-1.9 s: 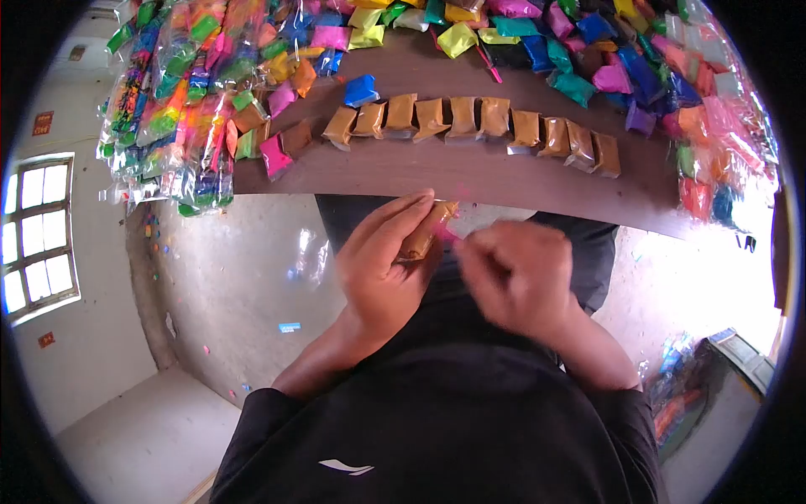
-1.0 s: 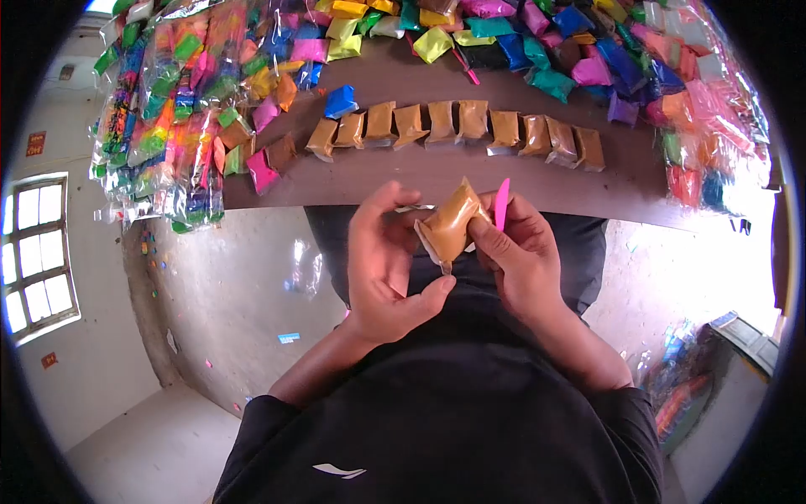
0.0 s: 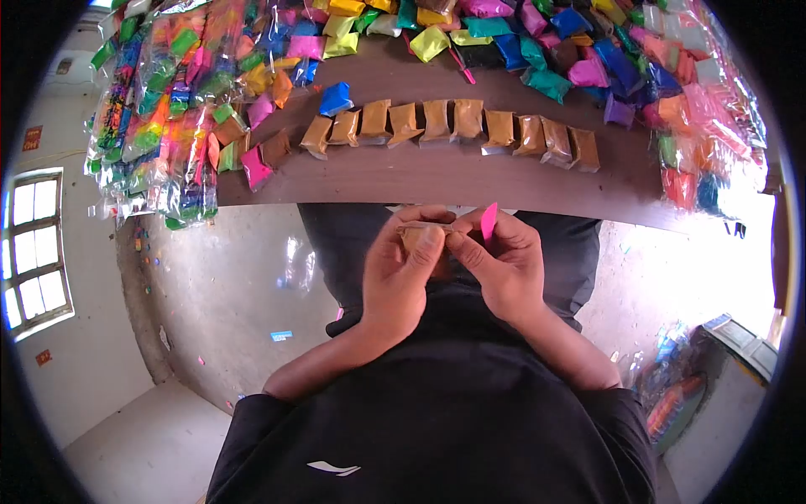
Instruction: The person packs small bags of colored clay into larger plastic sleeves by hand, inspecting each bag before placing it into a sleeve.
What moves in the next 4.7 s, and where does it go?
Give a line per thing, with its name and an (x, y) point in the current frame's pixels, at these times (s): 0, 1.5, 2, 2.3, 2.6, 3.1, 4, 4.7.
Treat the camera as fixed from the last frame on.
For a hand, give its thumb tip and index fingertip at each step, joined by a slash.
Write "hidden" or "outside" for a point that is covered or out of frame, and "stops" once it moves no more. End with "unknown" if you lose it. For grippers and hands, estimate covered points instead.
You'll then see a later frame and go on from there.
small bag of tan clay: (421, 238) (421, 258) (421, 258) (421, 261) (420, 260) (427, 261) (439, 263) (446, 263)
pink plastic clay knife: (489, 223) (471, 259) (469, 259) (467, 256) (461, 258) (454, 258) (468, 259) (468, 260)
left hand: (429, 225)/(439, 226) (437, 255)/(449, 247) (442, 258)/(447, 249) (444, 262)/(447, 252) (438, 253)/(436, 244) (438, 250)/(444, 257) (427, 237)/(429, 240) (436, 238)/(430, 239)
right hand: (450, 239)/(454, 233) (485, 264)/(491, 250) (489, 265)/(491, 253) (485, 262)/(487, 252) (474, 265)/(478, 274) (465, 262)/(464, 279) (478, 263)/(469, 281) (481, 267)/(471, 286)

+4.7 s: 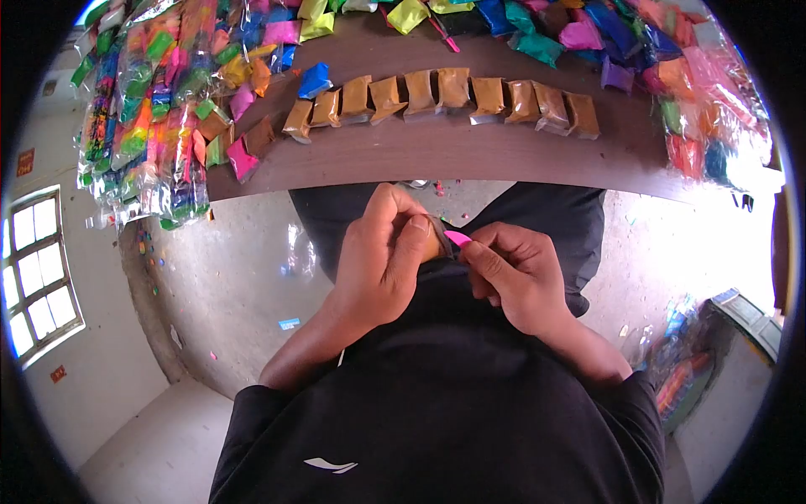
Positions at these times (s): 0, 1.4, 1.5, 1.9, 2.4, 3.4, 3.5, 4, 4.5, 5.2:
small bag of tan clay: (433, 242) (444, 249) (445, 252) (442, 254) (446, 251) (444, 247) stops
pink plastic clay knife: (458, 238) (479, 221) (478, 221) (481, 210) (479, 214) (458, 222) (459, 221) (487, 201) (464, 223) (483, 199)
left hand: (420, 216)/(415, 217) (437, 231)/(428, 236) (440, 234)/(431, 239) (436, 226)/(431, 232) (439, 218)/(432, 226) (439, 213)/(437, 219) (441, 214)/(438, 219) (440, 212)/(438, 218) (444, 213)/(446, 213) (441, 212)/(447, 209)
right hand: (472, 245)/(463, 266) (454, 244)/(460, 226) (454, 246)/(460, 230) (477, 213)/(487, 211) (462, 230)/(465, 220) (473, 231)/(481, 238) (468, 231)/(477, 242) (496, 211)/(482, 230) (479, 238)/(479, 240) (485, 217)/(486, 207)

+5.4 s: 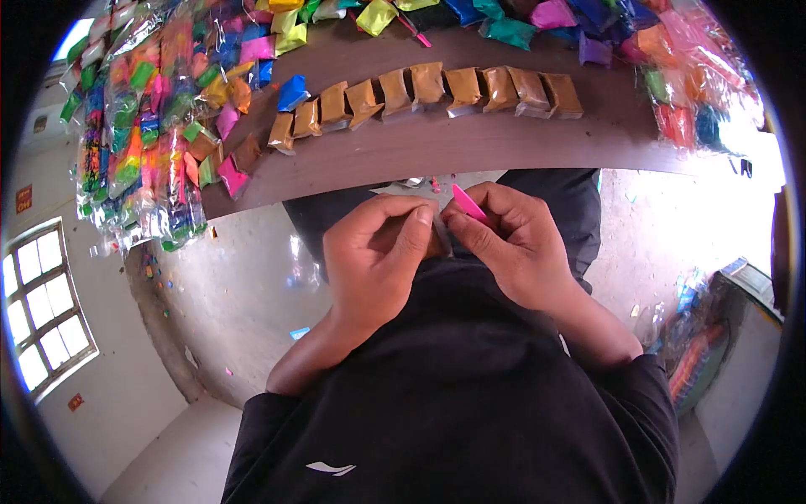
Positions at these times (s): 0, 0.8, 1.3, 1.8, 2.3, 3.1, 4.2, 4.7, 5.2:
small bag of tan clay: (435, 241) (440, 245) (428, 238) (421, 236) (412, 236) (421, 235) (421, 236) (399, 220) (398, 222)
pink plastic clay knife: (470, 204) (474, 205) (478, 195) (464, 210) (479, 196) (458, 215) (461, 218) (450, 231) (446, 237)
left hand: (424, 215)/(429, 207) (435, 221)/(442, 208) (424, 208)/(426, 200) (422, 203)/(419, 200) (437, 216)/(438, 209) (420, 199)/(424, 200) (422, 201)/(426, 202) (430, 208)/(427, 207) (434, 214)/(431, 213)
right hand: (453, 222)/(451, 218) (453, 220)/(451, 222) (462, 210)/(461, 214) (471, 223)/(472, 212) (452, 223)/(462, 223) (470, 222)/(479, 223) (481, 231)/(480, 218) (479, 243)/(467, 222) (482, 251)/(458, 244)

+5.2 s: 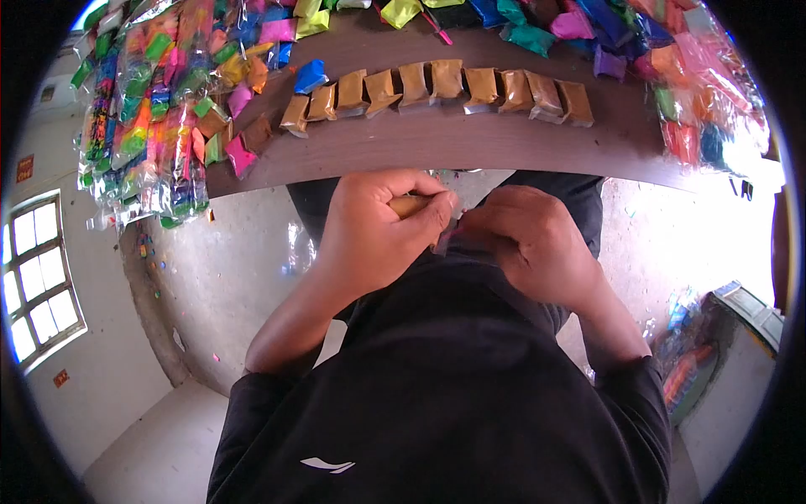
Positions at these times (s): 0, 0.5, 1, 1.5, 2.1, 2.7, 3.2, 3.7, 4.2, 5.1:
small bag of tan clay: (413, 208) (428, 208) (455, 218) (441, 203) (443, 231) (452, 233) (444, 244) (439, 242) (445, 247) (456, 243)
pink plastic clay knife: (457, 227) (465, 235) (506, 197) (494, 198) (467, 208) (460, 215) (468, 212) (474, 223) (468, 231) (497, 189)
left hand: (450, 202)/(445, 202) (459, 204)/(452, 208) (459, 196)/(454, 179) (442, 209)/(448, 191) (431, 214)/(437, 209) (443, 214)/(460, 200) (437, 212)/(454, 211) (420, 206)/(447, 211) (428, 213)/(450, 221) (439, 219)/(452, 219)
right hand: (492, 244)/(469, 235) (451, 252)/(458, 248) (475, 215)/(470, 223) (500, 198)/(495, 216) (487, 215)/(492, 213) (477, 237)/(479, 216) (490, 227)/(494, 220) (494, 230)/(495, 223) (486, 246)/(487, 236) (472, 205)/(463, 196)

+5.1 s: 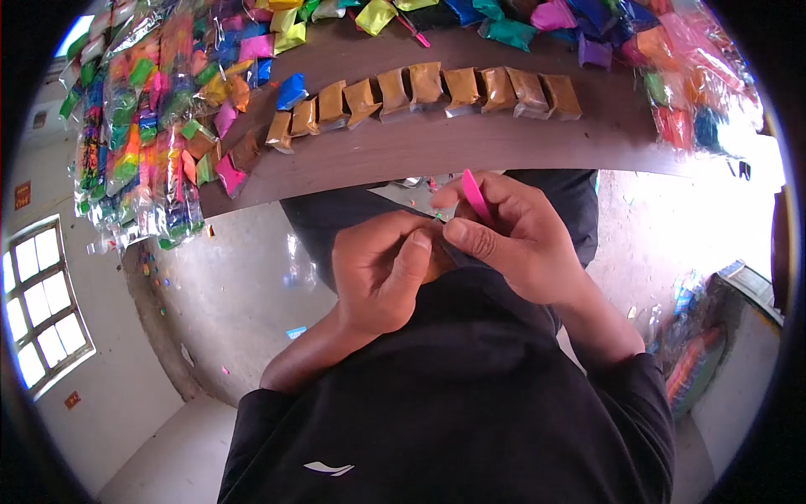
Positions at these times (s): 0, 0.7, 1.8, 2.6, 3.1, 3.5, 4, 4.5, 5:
small bag of tan clay: (438, 256) (428, 253) (429, 203) (442, 253) (444, 254) (457, 243) (435, 244) (454, 221) (461, 211)
pink plastic clay knife: (476, 198) (485, 181) (511, 182) (484, 204) (501, 206) (505, 200) (501, 210) (522, 196) (525, 192)
left hand: (419, 233)/(433, 231) (408, 224)/(421, 226) (432, 218)/(423, 183) (448, 210)/(436, 211) (431, 205)/(444, 221) (418, 229)/(434, 219) (402, 218)/(417, 216) (432, 255)/(429, 219) (439, 241)/(440, 217)
right hand: (451, 217)/(442, 207) (457, 202)/(460, 218) (460, 197)/(461, 207) (454, 223)/(441, 205) (468, 223)/(456, 221) (463, 211)/(457, 217) (454, 214)/(450, 219) (480, 196)/(476, 201) (485, 188)/(482, 190)

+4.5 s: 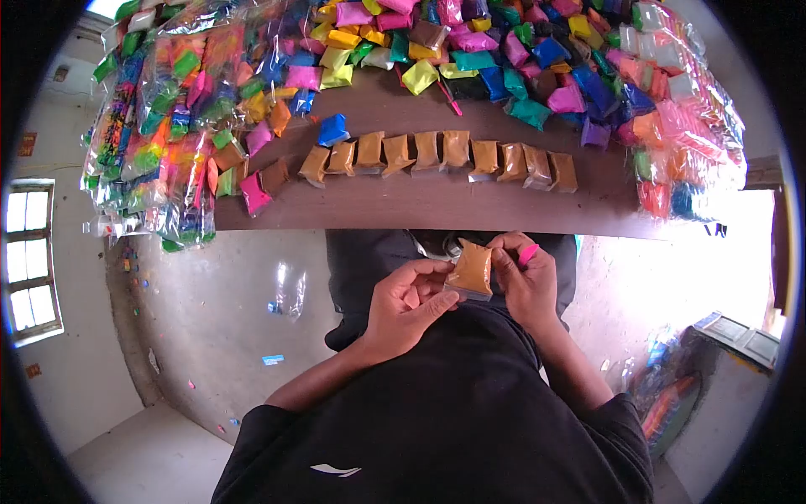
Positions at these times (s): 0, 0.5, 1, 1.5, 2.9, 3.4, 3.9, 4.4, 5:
small bag of tan clay: (471, 270) (477, 262) (485, 265) (480, 236) (512, 229) (541, 212) (557, 207) stops
pink plastic clay knife: (526, 255) (530, 251) (530, 252) (533, 271) (554, 266) (580, 249) (591, 248) (586, 246) (590, 232)
left hand: (452, 296)/(451, 267) (458, 285)/(459, 266) (464, 282)/(465, 272) (468, 265)/(462, 250) (513, 234)/(516, 229) (544, 216)/(543, 210) (558, 205)/(559, 205) (559, 216)/(558, 210) (556, 212)/(556, 201)
right hand: (493, 251)/(489, 255) (498, 245)/(495, 247) (503, 247)/(499, 245) (492, 264)/(500, 245) (521, 263)/(528, 255) (551, 245)/(558, 237) (559, 238)/(571, 225) (555, 238)/(571, 214) (572, 249)/(583, 219)

